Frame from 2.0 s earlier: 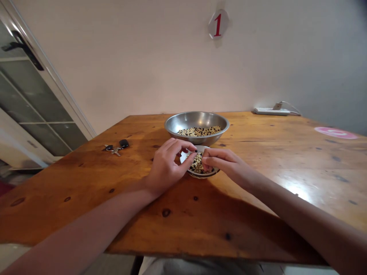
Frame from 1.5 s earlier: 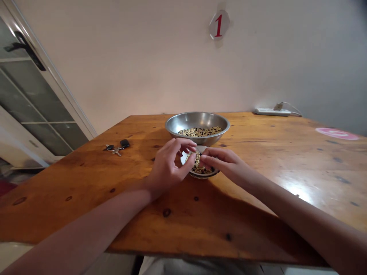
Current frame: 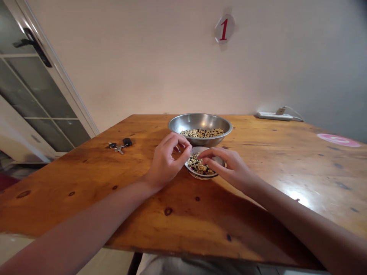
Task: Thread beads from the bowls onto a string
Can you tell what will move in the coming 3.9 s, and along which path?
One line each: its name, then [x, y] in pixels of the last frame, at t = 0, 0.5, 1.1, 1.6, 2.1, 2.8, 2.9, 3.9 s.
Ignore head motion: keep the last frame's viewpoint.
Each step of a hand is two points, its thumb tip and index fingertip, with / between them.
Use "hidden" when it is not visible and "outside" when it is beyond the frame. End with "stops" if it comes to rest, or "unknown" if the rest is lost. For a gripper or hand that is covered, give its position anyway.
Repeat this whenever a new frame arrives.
large steel bowl of beads: [200, 129] [200, 129] [185, 131] [166, 136] [163, 134] stops
left hand: [190, 147]/[190, 151] [187, 147]/[188, 133] [176, 134]/[174, 139] [172, 135]/[167, 146] [173, 148]/[170, 150] [171, 158]/[176, 144] [173, 157]/[176, 146] [171, 152]/[171, 155]
right hand: [204, 159]/[199, 160] [211, 150]/[209, 155] [210, 152]/[207, 158] [209, 153]/[210, 162] [209, 154]/[207, 160] [208, 157]/[207, 163] stops

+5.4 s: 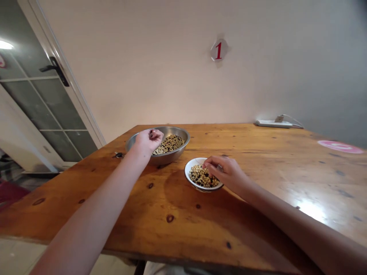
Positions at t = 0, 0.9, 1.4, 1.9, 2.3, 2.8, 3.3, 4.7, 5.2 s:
left hand: [154, 127]/[154, 126] [189, 156]/[180, 166] [188, 151]/[185, 163] [190, 148]/[186, 166] [188, 151]/[182, 168] [191, 151]/[187, 166] [195, 155]/[194, 164] [195, 157]/[196, 165] [198, 164]/[193, 170]
right hand: [206, 165]/[206, 172] [210, 162]/[209, 167] [209, 163]/[207, 167] [210, 166]/[208, 172] [208, 166]/[204, 167] [209, 167]/[212, 173] [214, 169]/[219, 179] [210, 180]/[218, 192] [212, 181]/[222, 193]

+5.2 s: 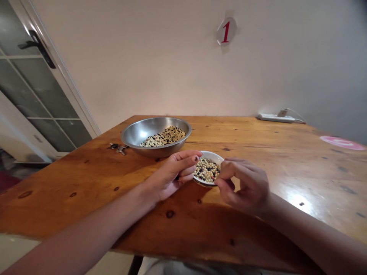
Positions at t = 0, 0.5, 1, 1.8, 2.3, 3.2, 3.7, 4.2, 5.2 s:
thin needle with string: [217, 176] [228, 174] [223, 175] [223, 179] [222, 177] [224, 176] [224, 176] [223, 171] [207, 161]
left hand: [203, 158]/[196, 164] [205, 164]/[202, 166] [205, 166]/[201, 168] [206, 164]/[199, 170] [202, 157]/[202, 170] [202, 156]/[202, 171] [203, 158]/[204, 173] [207, 162]/[208, 175] [205, 157]/[204, 159]
right hand: [218, 177]/[229, 190] [233, 173]/[240, 185] [229, 171]/[236, 186] [228, 173]/[237, 189] [230, 173]/[237, 188] [230, 174]/[238, 190] [229, 174]/[239, 188] [226, 168]/[236, 181] [207, 163]/[203, 169]

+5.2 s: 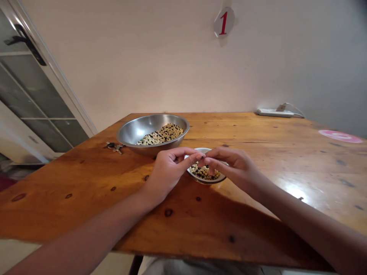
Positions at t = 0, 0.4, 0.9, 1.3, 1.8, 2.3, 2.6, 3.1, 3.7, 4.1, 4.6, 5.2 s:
thin needle with string: [205, 158] [203, 156] [204, 156] hidden hidden hidden hidden hidden [192, 175] [191, 175] hidden hidden
left hand: [203, 154]/[202, 156] [202, 155]/[202, 153] [201, 152]/[193, 156] [204, 158]/[193, 168] [199, 152]/[188, 164] [197, 149]/[188, 163] [206, 154]/[195, 168] [182, 146]/[192, 148] [178, 141]/[194, 144] [178, 140]/[195, 143] [181, 141]/[197, 145] [192, 143]/[192, 146]
right hand: [205, 161]/[201, 166] [204, 160]/[197, 159] [205, 159]/[197, 158] [202, 163]/[198, 163] [205, 162]/[206, 161] [207, 158]/[203, 157] [203, 163]/[208, 170] [206, 163]/[213, 175] [197, 174]/[208, 185] [197, 175]/[208, 187] [195, 175]/[202, 185] [202, 157]/[208, 170]

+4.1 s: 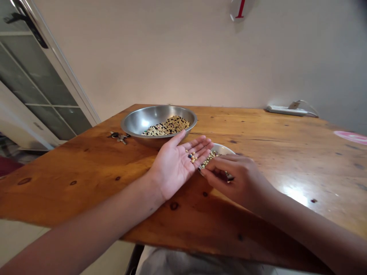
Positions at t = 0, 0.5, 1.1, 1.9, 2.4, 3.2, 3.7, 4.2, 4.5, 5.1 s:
left hand: [186, 132]/[204, 136] [189, 133]/[207, 138] [203, 136]/[202, 138] [207, 146]/[207, 147] [197, 131]/[196, 135] [187, 128]/[203, 132] [193, 128]/[210, 134] [194, 128]/[212, 134] [195, 129]/[212, 135] [200, 131]/[216, 136]
right hand: [206, 169]/[217, 182] [204, 169]/[211, 180] [213, 151]/[217, 165] [212, 153]/[210, 153] [218, 147]/[212, 145] [213, 169]/[222, 184] [210, 171]/[222, 185] [209, 171]/[221, 185] [210, 172]/[222, 185] [209, 173]/[219, 186]

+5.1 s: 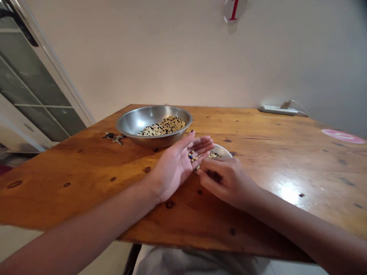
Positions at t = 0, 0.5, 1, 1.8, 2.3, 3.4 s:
left hand: [194, 131]/[209, 136] [189, 133]/[200, 138] [202, 137]/[207, 147] [205, 146]/[202, 152] [193, 133]/[190, 140] [187, 138]/[193, 138]
right hand: [204, 172]/[213, 183] [209, 165]/[215, 180] [212, 160]/[217, 174] [207, 154]/[207, 157] [216, 145]/[212, 148] [210, 168]/[222, 182]

